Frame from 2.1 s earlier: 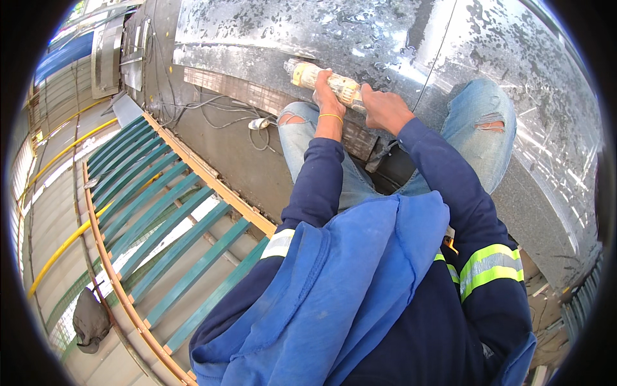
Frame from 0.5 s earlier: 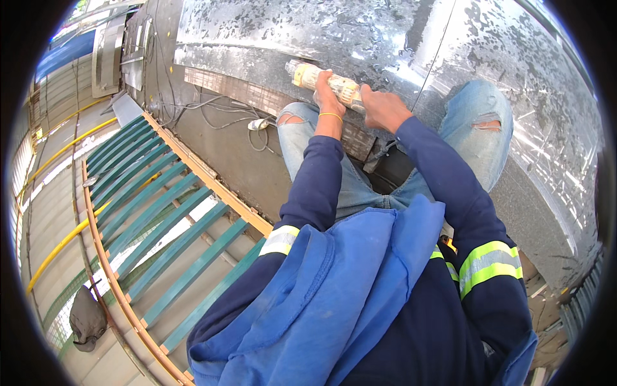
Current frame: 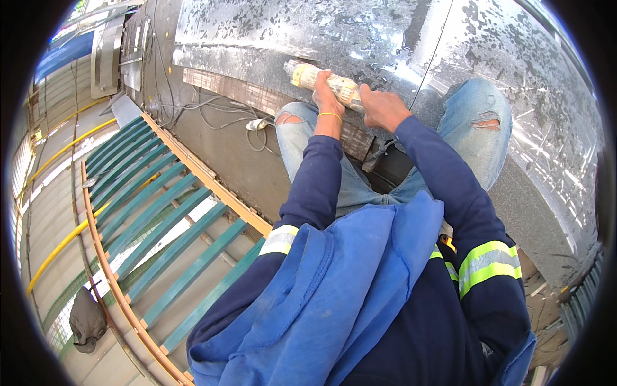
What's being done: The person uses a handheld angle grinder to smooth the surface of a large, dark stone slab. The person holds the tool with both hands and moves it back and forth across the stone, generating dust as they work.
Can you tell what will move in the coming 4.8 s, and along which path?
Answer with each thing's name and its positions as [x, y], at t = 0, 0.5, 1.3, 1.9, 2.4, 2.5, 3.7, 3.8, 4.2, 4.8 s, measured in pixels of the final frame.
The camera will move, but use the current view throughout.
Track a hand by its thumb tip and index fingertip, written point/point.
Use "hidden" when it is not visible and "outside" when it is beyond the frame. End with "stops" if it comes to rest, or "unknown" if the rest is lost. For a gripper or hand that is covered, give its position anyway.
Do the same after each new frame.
dusty yellow angle grinder: [322, 83] [322, 82] [324, 81] [331, 83] [327, 83] [326, 84] [336, 90] [336, 89] [330, 85] [330, 85]
right hand: [372, 117]/[371, 98] [373, 116]/[372, 98] [370, 110]/[370, 94] [381, 113]/[380, 99] [376, 118]/[375, 100] [374, 117]/[374, 99] [387, 125]/[385, 108] [388, 124]/[386, 107] [381, 119]/[380, 103] [383, 120]/[381, 103]

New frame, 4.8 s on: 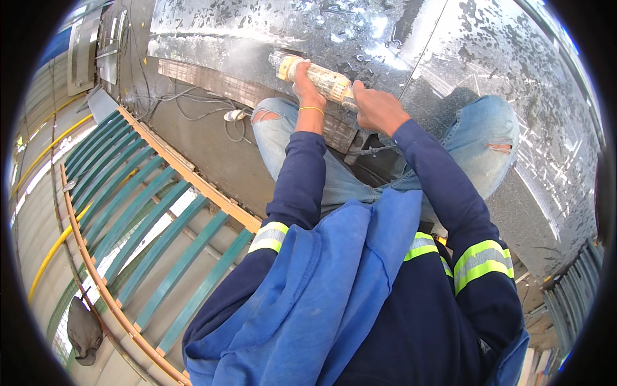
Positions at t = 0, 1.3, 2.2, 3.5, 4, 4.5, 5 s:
dusty yellow angle grinder: [312, 77] [322, 82] [316, 78] [325, 82] [323, 80] [319, 79] [325, 84]
right hand: [367, 113]/[366, 97] [377, 118]/[376, 103] [370, 113]/[368, 98] [380, 119]/[379, 104] [377, 117]/[376, 103] [371, 116]/[371, 98] [378, 124]/[378, 105]

